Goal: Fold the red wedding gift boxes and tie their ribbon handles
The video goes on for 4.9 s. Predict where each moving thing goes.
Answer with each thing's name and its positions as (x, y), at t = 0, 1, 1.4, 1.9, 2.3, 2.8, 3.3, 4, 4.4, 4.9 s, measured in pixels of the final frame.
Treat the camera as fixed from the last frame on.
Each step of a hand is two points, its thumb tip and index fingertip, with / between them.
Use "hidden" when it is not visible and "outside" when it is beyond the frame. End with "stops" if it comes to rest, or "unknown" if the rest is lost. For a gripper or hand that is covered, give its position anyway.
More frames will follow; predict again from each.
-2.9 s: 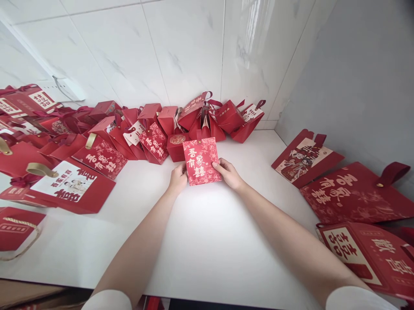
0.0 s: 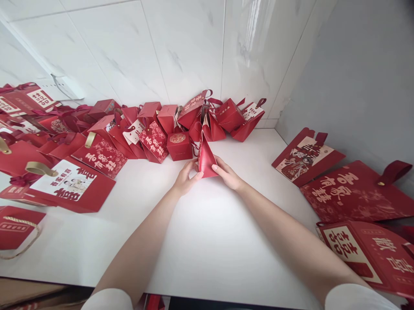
red floral triangular gift box: (206, 160) (207, 160) (207, 160) (207, 152) (208, 154) (221, 156) (214, 156) (208, 165) (207, 174) (207, 164)
left hand: (202, 173)/(202, 166) (202, 173)/(203, 165) (203, 174)/(202, 167) (207, 176)/(195, 170) (207, 177)/(196, 166) (200, 170)/(192, 153) (199, 171)/(199, 159) (201, 171)/(198, 162) (195, 166)/(199, 159) (201, 174)/(201, 161)
right hand: (213, 165)/(207, 155) (213, 165)/(207, 155) (213, 165)/(207, 155) (211, 167)/(203, 163) (214, 164)/(207, 159) (225, 157)/(226, 154) (224, 159)/(226, 155) (224, 161)/(221, 160) (219, 161)/(215, 160) (215, 162)/(218, 163)

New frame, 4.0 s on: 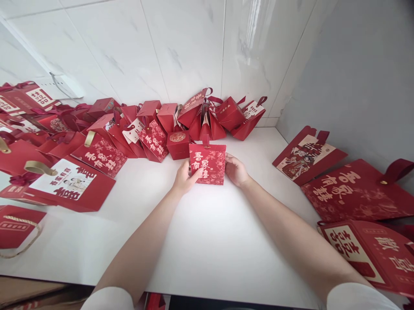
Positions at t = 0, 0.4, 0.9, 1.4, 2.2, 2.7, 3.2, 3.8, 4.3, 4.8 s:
red floral triangular gift box: (208, 164) (206, 172) (207, 163) (200, 156) (206, 158) (209, 154) (209, 155) (212, 155) (202, 144) (194, 153)
left hand: (201, 170)/(198, 161) (195, 165)/(199, 157) (201, 172)/(201, 159) (183, 158)/(191, 155) (192, 164)/(197, 159) (180, 163)/(195, 155) (202, 169)/(198, 155) (207, 174)/(198, 157) (189, 161)/(183, 149) (200, 166)/(193, 151)
right hand: (224, 159)/(221, 159) (219, 160)/(215, 159) (215, 161)/(218, 162) (215, 161)/(214, 167) (223, 155)/(223, 162) (221, 159)/(222, 156) (223, 158)/(222, 157) (224, 153)/(222, 154) (227, 153)/(213, 150) (206, 177)/(204, 154)

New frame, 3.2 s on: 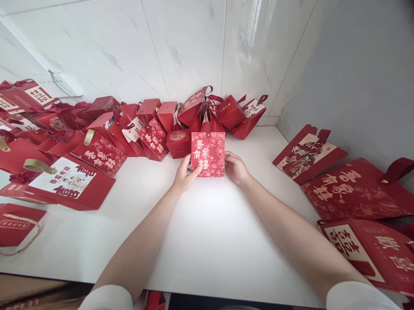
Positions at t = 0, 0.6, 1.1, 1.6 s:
red floral triangular gift box: (208, 154) (211, 154) (201, 143) (194, 151)
left hand: (202, 167)/(197, 154) (207, 173)/(198, 156) (189, 160)/(183, 148) (200, 164)/(193, 149)
right hand: (223, 157)/(222, 156) (224, 152)/(222, 153) (227, 152)/(213, 149) (206, 176)/(203, 153)

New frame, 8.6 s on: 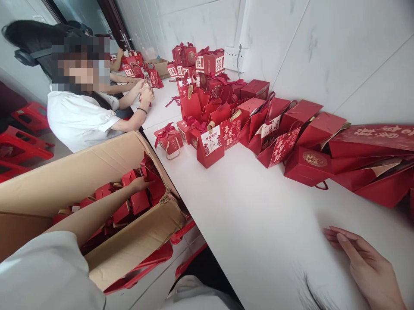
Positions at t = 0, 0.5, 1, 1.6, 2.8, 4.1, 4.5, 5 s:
small red box with gold emblem and ribbon bow: (309, 165) (309, 165) (309, 165) (310, 162) (320, 177) (326, 206) (338, 207) (332, 204)
right hand: (338, 235)/(333, 231) (334, 232)/(329, 227) (340, 225)/(326, 220) (351, 222)/(331, 216) (366, 219)/(353, 210) outside (332, 233)/(319, 216) (319, 217)/(306, 203)

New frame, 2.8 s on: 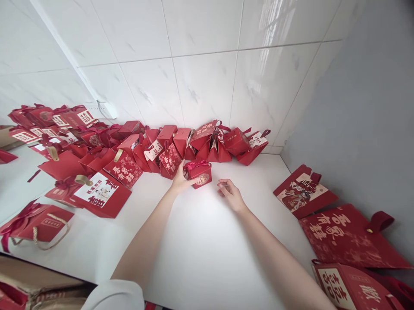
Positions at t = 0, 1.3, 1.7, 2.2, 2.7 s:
small red box with gold emblem and ribbon bow: (200, 174) (204, 191) (205, 188) (208, 187) (210, 188)
left hand: (199, 179)/(184, 160) (184, 184)/(186, 175) (200, 180)/(202, 178) (202, 181)/(204, 181) (204, 184)/(206, 184)
right hand: (221, 184)/(219, 182) (231, 175)/(228, 174) (197, 210)/(194, 203) (201, 202)/(195, 197) (204, 205)/(196, 196)

